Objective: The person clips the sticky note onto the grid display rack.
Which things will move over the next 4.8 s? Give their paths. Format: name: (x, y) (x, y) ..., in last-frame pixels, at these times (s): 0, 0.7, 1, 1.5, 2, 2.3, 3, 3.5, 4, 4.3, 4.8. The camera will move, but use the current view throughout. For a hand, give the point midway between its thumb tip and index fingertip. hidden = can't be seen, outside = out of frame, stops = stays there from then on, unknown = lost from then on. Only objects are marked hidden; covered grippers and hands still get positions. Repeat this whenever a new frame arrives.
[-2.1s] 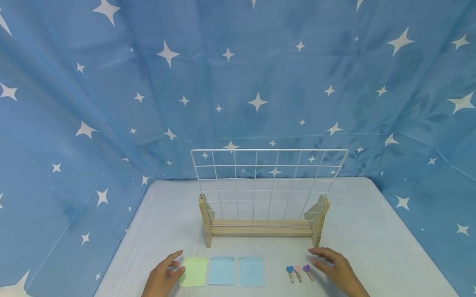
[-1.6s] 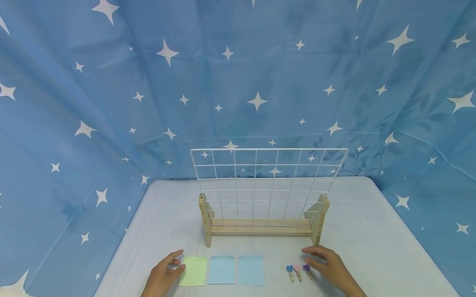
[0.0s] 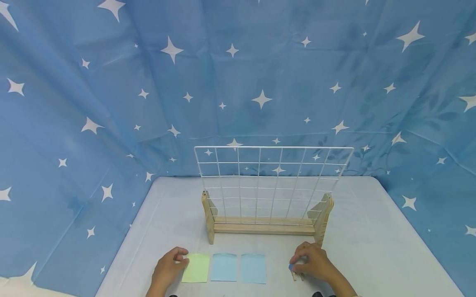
green sticky note: (196, 268) (195, 267) (194, 268) (191, 267) (190, 265) (191, 261) (191, 257) (190, 255) (196, 252) stops
blue heart wooden clip: (292, 271) (293, 271) (293, 269) (293, 262) (294, 252) (293, 248) (293, 243) (294, 239) (289, 238) (288, 237) (286, 234)
left hand: (191, 258) (188, 259) (186, 259) (183, 258) (181, 256) (181, 252) (183, 249) (183, 247) (188, 242) stops
right hand: (295, 268) (298, 268) (299, 268) (299, 262) (299, 254) (299, 250) (298, 243) (298, 239) (293, 235) (292, 235) (290, 232)

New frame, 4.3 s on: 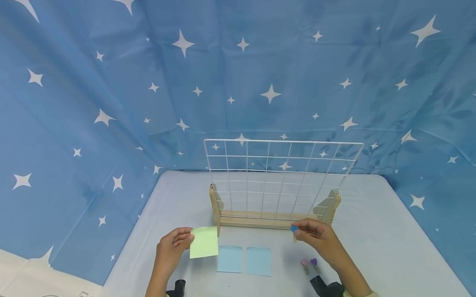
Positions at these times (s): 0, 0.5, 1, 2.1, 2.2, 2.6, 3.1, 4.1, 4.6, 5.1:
green sticky note: (204, 243) (205, 243) (207, 240) (208, 230) (207, 228) (209, 225) (212, 222) (223, 217) (228, 216) (232, 211)
blue heart wooden clip: (295, 232) (292, 229) (290, 226) (281, 218) (281, 218) (278, 215) (274, 213) (270, 208) (268, 207) (268, 202)
left hand: (196, 233) (197, 234) (200, 232) (198, 223) (198, 221) (199, 218) (203, 214) (214, 208) (218, 207) (223, 203)
right hand: (298, 230) (296, 227) (293, 223) (285, 217) (285, 216) (281, 213) (278, 211) (274, 206) (273, 205) (273, 200)

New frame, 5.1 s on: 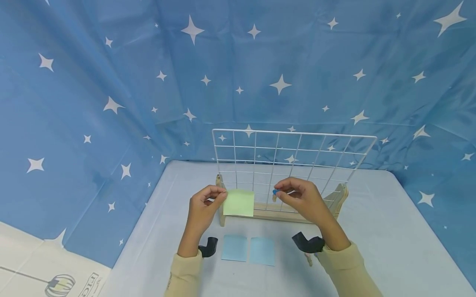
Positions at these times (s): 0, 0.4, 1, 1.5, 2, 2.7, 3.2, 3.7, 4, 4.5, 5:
green sticky note: (239, 203) (240, 200) (242, 197) (243, 194) (244, 189) (243, 182) (243, 176) (243, 172) (243, 172) (243, 168) (243, 164)
blue heart wooden clip: (274, 195) (277, 191) (274, 189) (272, 186) (269, 183) (268, 175) (266, 171) (263, 166) (261, 165) (260, 160) (259, 157)
left hand: (230, 194) (231, 192) (233, 188) (233, 184) (234, 180) (233, 173) (233, 167) (234, 165) (233, 163) (233, 159) (233, 155)
right hand: (280, 193) (281, 190) (279, 187) (278, 185) (275, 181) (273, 173) (272, 169) (270, 165) (267, 162) (266, 158) (265, 154)

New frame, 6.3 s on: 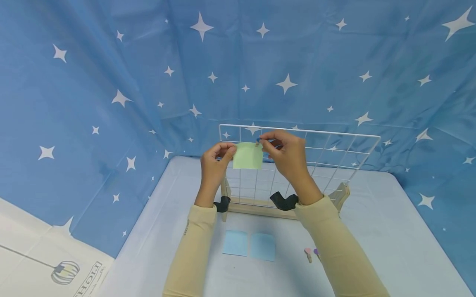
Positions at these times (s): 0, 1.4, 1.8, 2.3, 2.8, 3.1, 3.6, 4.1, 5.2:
left hand: (240, 147) (237, 148) (234, 150) (240, 158) (246, 166) (247, 171) (248, 175) (249, 179) (244, 190)
right hand: (264, 139) (265, 141) (268, 147) (273, 157) (279, 167) (284, 172) (292, 178) (297, 181) (304, 190)

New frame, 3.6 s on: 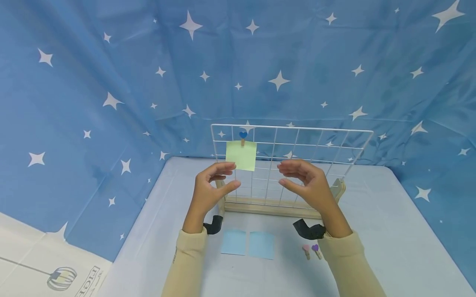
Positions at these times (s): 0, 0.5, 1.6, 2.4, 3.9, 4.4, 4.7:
left hand: (241, 173) (242, 178) (238, 189) (237, 195) (233, 210) (232, 215) (231, 219)
right hand: (285, 175) (291, 178) (299, 187) (304, 194) (308, 211) (309, 217) (309, 221)

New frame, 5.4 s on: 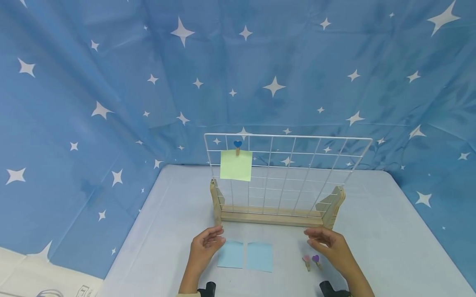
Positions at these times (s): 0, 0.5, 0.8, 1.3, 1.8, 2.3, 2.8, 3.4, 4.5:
blue sticky note: (231, 254) (231, 254) (231, 254) (231, 254) (231, 254) (230, 254) (230, 254) (229, 250) (229, 244)
pink heart wooden clip: (306, 262) (306, 262) (306, 262) (306, 262) (306, 262) (307, 262) (307, 260) (313, 250) (316, 234)
left hand: (227, 234) (226, 237) (225, 238) (225, 239) (226, 242) (224, 245) (222, 244) (218, 240) (221, 233)
right hand: (311, 237) (311, 244) (311, 249) (311, 256) (309, 259) (311, 262) (311, 261) (315, 244) (320, 233)

